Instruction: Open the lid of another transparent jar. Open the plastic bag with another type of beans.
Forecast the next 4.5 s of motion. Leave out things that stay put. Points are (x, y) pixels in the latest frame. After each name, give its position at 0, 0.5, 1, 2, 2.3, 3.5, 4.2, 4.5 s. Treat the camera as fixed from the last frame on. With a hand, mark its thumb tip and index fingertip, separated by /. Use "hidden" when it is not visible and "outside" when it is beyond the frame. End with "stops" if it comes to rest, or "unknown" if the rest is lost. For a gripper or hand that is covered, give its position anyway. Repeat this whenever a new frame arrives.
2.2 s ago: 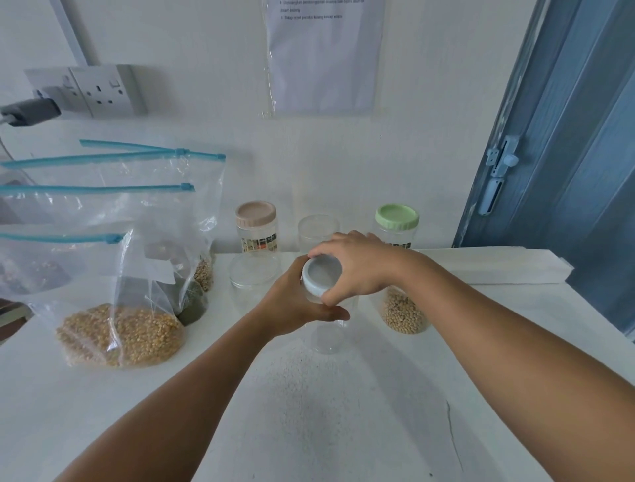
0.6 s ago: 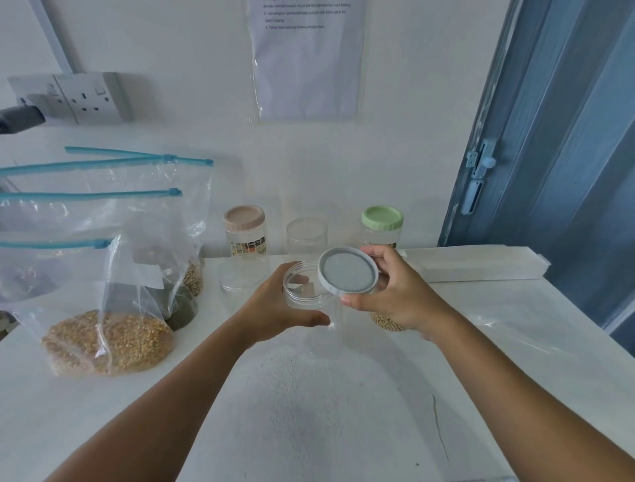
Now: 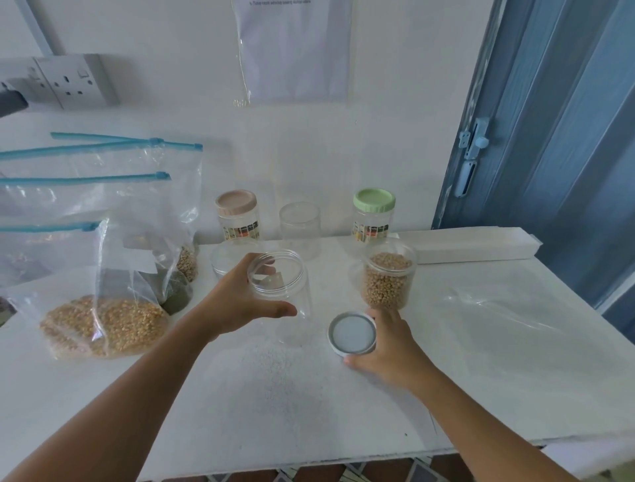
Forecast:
clear plastic jar: (284, 300) (286, 301) (274, 309) (289, 316) stops
zip bag of yellow kernels: (83, 293) (83, 293) (83, 293) (24, 298) (27, 296) (42, 289) (18, 298) (0, 297)
left hand: (297, 312)/(276, 260) (297, 314)/(277, 257) (256, 323)/(232, 254) (58, 210)/(76, 203) (58, 216)/(76, 207) outside (9, 216)/(1, 228) outside
right hand: (342, 361)/(363, 314) (284, 294)/(296, 251) (268, 301)/(277, 255) (88, 218)/(99, 210) (75, 221)/(82, 209) (104, 218)/(113, 225) (16, 255)/(32, 257) outside

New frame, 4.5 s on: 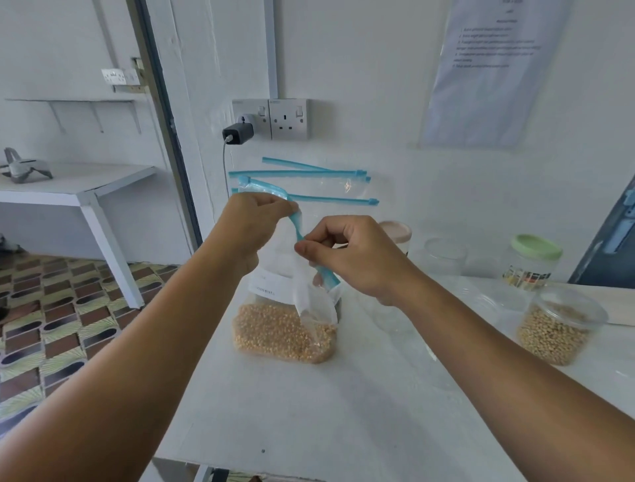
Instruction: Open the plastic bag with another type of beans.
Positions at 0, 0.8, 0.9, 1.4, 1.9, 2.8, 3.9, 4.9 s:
zip bag of yellow kernels: (286, 290) (387, 333) (391, 335) (390, 331) (379, 328) (390, 327) (373, 317) (351, 316)
left hand: (296, 201)/(293, 206) (388, 208)/(386, 219) (388, 212)/(388, 222) (348, 206)/(347, 226) (308, 199)/(304, 216) (410, 264)/(409, 261) (324, 329)/(322, 320) (274, 315)/(273, 310)
right hand: (300, 244)/(303, 250) (400, 201)/(399, 221) (395, 206)/(401, 221) (425, 235)/(408, 239) (419, 222)/(400, 223) (382, 211)/(369, 234) (424, 234)/(392, 238) (420, 235)/(389, 227)

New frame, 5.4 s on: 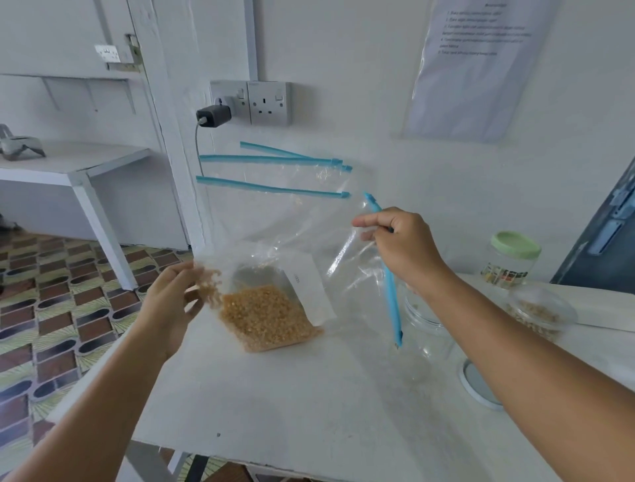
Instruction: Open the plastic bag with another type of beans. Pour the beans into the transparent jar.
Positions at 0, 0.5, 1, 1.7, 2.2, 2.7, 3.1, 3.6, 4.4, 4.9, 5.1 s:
zip bag of yellow kernels: (303, 288) (301, 288) (301, 290) (303, 294) (301, 296) (291, 303) (288, 305) (275, 242) (343, 203) (346, 198) (348, 198)
left hand: (204, 268)/(202, 265) (192, 262)/(192, 264) (207, 265)/(202, 271) (239, 317)/(230, 299) (238, 302)/(245, 290) (224, 288)/(229, 277) (230, 315)/(238, 301) (213, 235)/(207, 223) (281, 164)/(272, 154) (285, 142)/(278, 136) (289, 139)/(282, 132)
right hand: (387, 232)/(354, 222) (387, 234)/(356, 222) (391, 238)/(361, 227) (390, 247)/(358, 236) (361, 263)/(347, 256) (370, 270)/(347, 273) (352, 271)/(339, 272) (361, 204)/(350, 196) (442, 190)/(431, 171) (445, 196)/(434, 176) (431, 204)/(436, 173)

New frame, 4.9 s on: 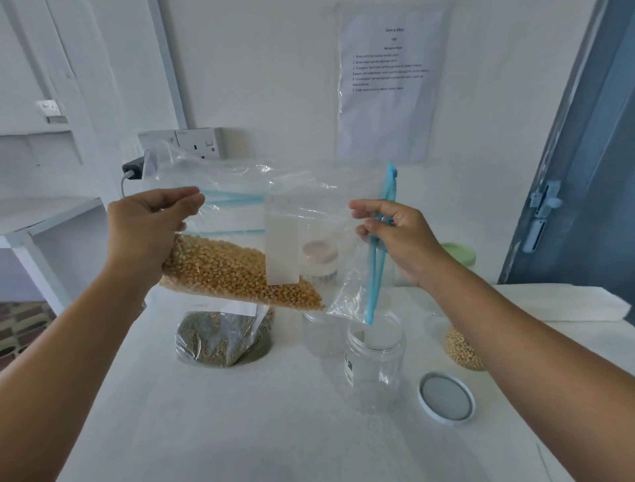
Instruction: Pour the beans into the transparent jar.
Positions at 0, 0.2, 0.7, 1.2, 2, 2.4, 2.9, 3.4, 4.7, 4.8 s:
zip bag of yellow kernels: (270, 238) (272, 239) (268, 242) (243, 253) (236, 250) (261, 234) (273, 234) (244, 268) (249, 340) (247, 339)
left hand: (200, 193)/(192, 187) (203, 189)/(195, 183) (195, 195)/(188, 187) (164, 228)/(160, 228) (158, 226)/(155, 225) (186, 194)/(180, 192) (200, 192)/(195, 189) (174, 253)/(172, 253) (227, 303)/(238, 288) (237, 290)/(246, 279)
right hand: (367, 224)/(352, 207) (353, 234)/(354, 204) (373, 240)/(353, 204) (339, 220)/(315, 186) (324, 226)/(309, 181) (359, 231)/(350, 185) (370, 235)/(359, 192) (338, 239)/(303, 248) (299, 291)/(263, 302) (298, 292)/(263, 304)

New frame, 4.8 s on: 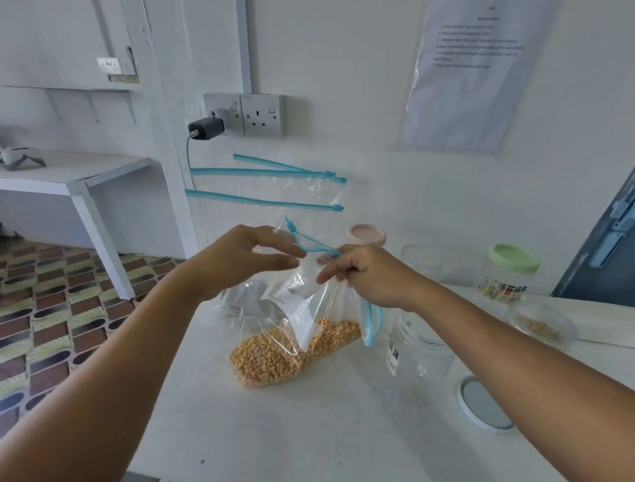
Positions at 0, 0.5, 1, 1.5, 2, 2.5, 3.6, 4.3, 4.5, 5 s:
zip bag of yellow kernels: (298, 311) (300, 305) (297, 307) (290, 306) (296, 298) (296, 289) (348, 228) (340, 229) (342, 230) (348, 223)
left hand: (298, 261)/(307, 251) (284, 233)/(293, 226) (244, 287)/(250, 279) (244, 358)/(256, 346) (230, 339)/(241, 320) (236, 325)/(240, 308) (266, 192)/(269, 181) (262, 186)/(263, 174) (270, 188)/(267, 175) (288, 189)/(271, 162)
right hand: (352, 272)/(317, 279) (345, 287)/(325, 285) (339, 265)/(312, 270) (335, 263)/(309, 266) (344, 260)/(319, 259) (349, 254)/(325, 252) (447, 220)/(425, 208) (422, 264)/(419, 208) (419, 264)/(421, 210) (426, 261)/(433, 202)

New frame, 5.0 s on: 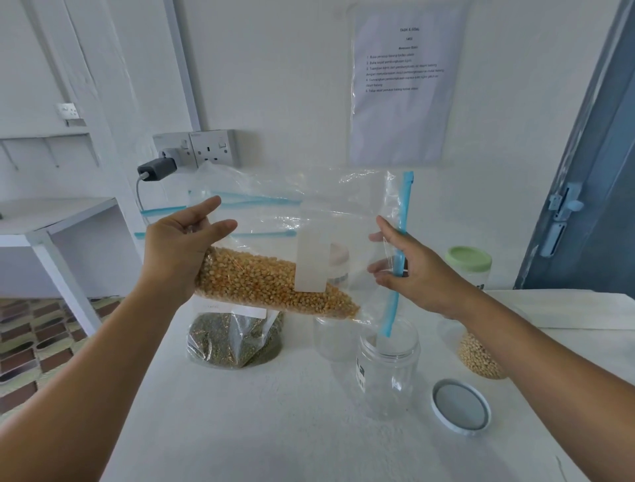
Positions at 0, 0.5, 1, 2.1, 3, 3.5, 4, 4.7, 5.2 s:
zip bag of yellow kernels: (298, 248) (306, 240) (302, 240) (297, 237) (302, 231) (301, 229) (300, 231) (302, 230) (305, 229)
left hand: (234, 224)/(216, 198) (237, 208)/(222, 184) (234, 197)/(219, 173) (232, 183)/(219, 157) (233, 173)/(220, 148) (230, 168)/(217, 141) (228, 168)/(217, 143) (230, 163)/(218, 140) (233, 163)/(223, 138)

